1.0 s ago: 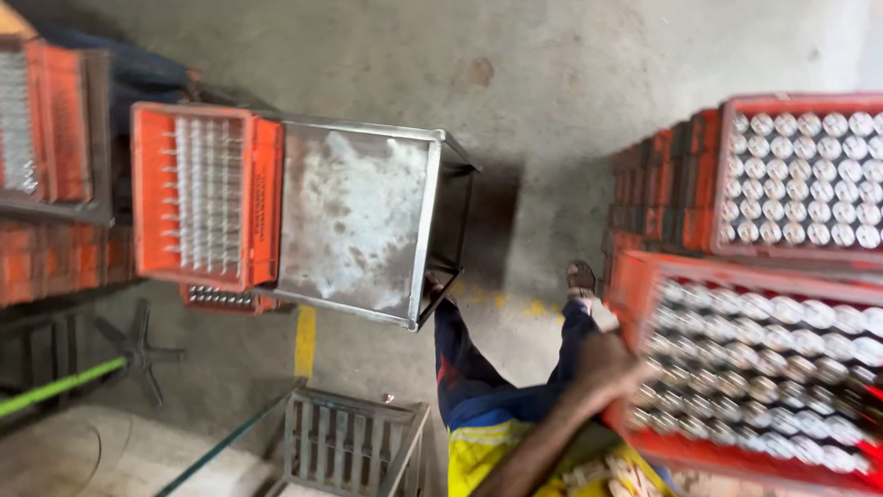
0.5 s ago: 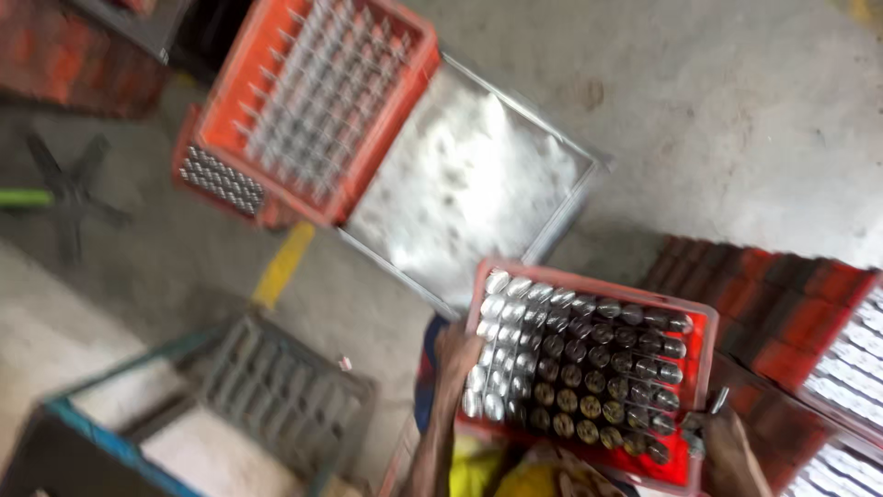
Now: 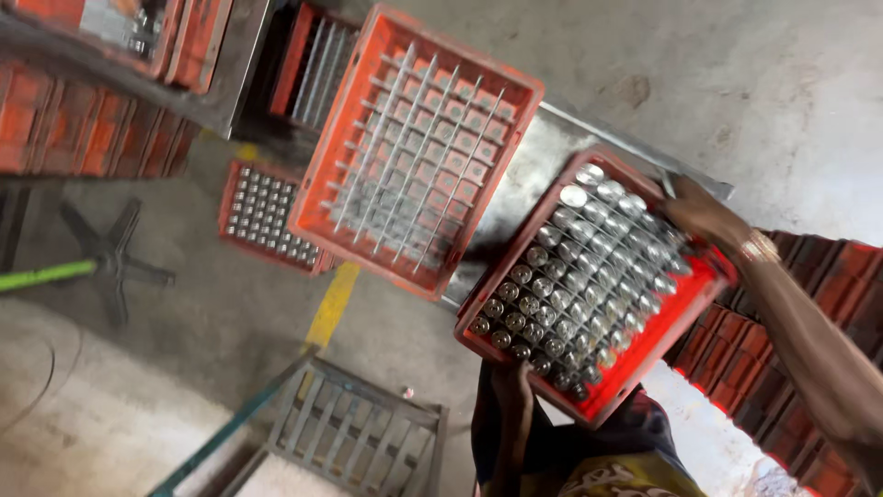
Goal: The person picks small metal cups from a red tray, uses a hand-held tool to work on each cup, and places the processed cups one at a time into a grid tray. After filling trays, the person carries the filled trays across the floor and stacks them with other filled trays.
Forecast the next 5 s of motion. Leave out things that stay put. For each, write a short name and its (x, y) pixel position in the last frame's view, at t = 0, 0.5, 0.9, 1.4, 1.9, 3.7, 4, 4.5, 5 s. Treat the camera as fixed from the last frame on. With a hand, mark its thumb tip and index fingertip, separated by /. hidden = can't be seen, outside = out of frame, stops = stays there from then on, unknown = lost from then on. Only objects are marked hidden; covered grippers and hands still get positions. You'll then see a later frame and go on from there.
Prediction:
red tray of metal cups: (590, 286) (593, 265) (591, 251) stops
metal hand tool with rod: (668, 189) (689, 209) (653, 455) (543, 425) (576, 347) (529, 310) (517, 275) (490, 281) (464, 329)
small metal cup: hidden hidden hidden hidden hidden (497, 318) (493, 310) (472, 286) (437, 343)
left hand: (528, 344)/(525, 351) (505, 344)/(493, 334) (501, 271)/(460, 229) (483, 294)/(472, 245) (477, 301)/(505, 297) (521, 341)/(518, 321) (516, 329)/(514, 302) (484, 322)/(483, 305) (447, 369)/(444, 352)
right hand: (644, 200)/(646, 180) (703, 187)/(689, 172) (641, 429)/(657, 416) (555, 397)/(568, 387) (590, 337)/(568, 322) (520, 316)/(523, 295) (512, 271)/(506, 269) (485, 276)/(495, 249) (466, 327)/(460, 332)

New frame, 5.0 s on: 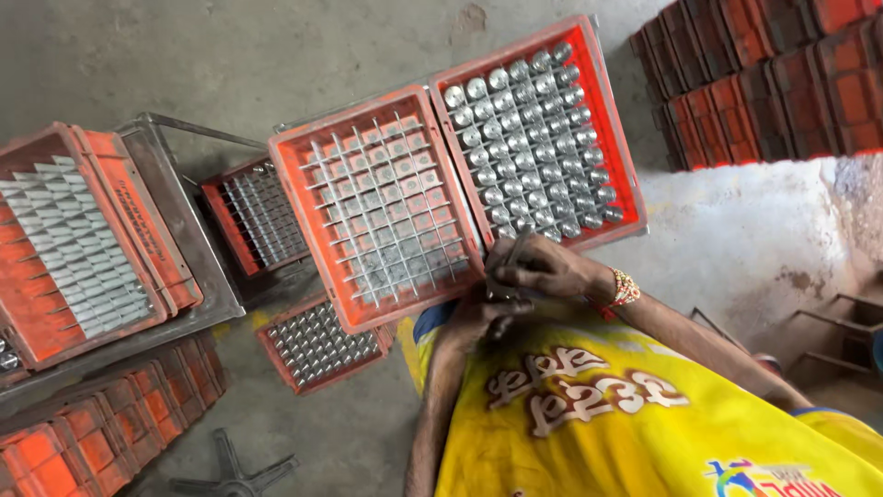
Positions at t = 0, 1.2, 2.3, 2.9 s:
metal hand tool with rod: (505, 269) (596, 205) (496, 275) (619, 204)
small metal cup: (499, 297) hidden (466, 266) hidden
small metal cup: hidden (489, 220) (478, 301) (471, 276)
left hand: (522, 306)/(510, 300) (496, 242)/(495, 227) (506, 311)/(495, 307) (495, 282)/(480, 271)
right hand: (505, 266)/(505, 274) (603, 187)/(591, 204) (488, 272)/(489, 275) (624, 209)/(614, 203)

